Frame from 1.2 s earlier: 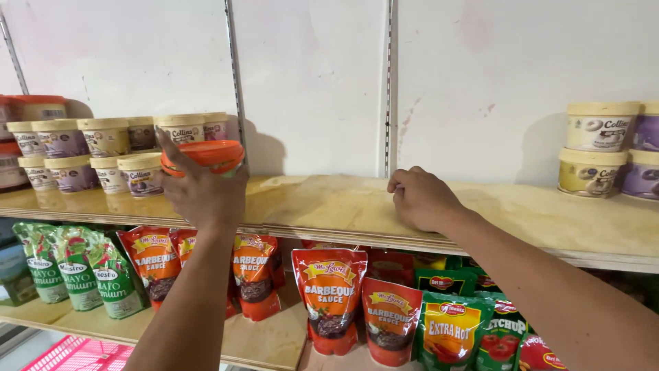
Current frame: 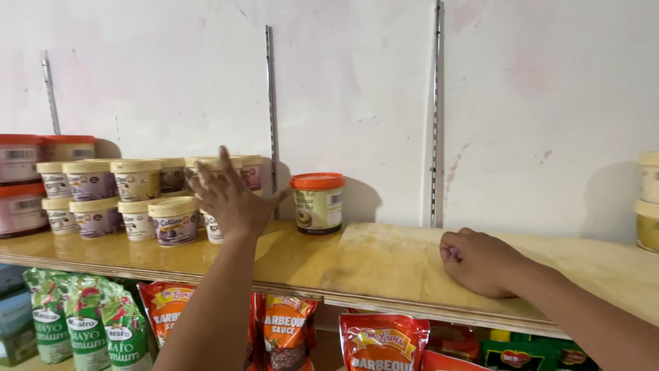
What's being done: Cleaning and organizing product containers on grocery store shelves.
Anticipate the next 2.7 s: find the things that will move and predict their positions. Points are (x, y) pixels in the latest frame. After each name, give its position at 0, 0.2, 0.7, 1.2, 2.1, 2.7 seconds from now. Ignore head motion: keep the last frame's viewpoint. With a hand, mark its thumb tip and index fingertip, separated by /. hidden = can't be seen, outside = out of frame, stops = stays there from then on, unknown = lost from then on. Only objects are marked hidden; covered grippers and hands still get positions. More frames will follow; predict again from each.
small white Collins tub with cream lid: (213, 174) (213, 174) (236, 175) (264, 185) (383, 165) (608, 207)
small white Collins tub with cream lid: (214, 225) (223, 224) (241, 222) (200, 206) (398, 227) (398, 227)
purple cleaning cloth: (453, 254) (452, 253) (446, 252) (449, 252) (489, 249) outside
left hand: (290, 199)/(232, 146) (253, 195)/(190, 162) (259, 194)/(209, 171) (260, 206)/(255, 165) (417, 182)/(363, 166) (643, 237)/(627, 214)
right hand: (448, 265)/(451, 264) (448, 263)/(451, 261) (443, 260)/(445, 260) (445, 262)/(446, 261) (488, 215)/(481, 221) outside/(647, 142)

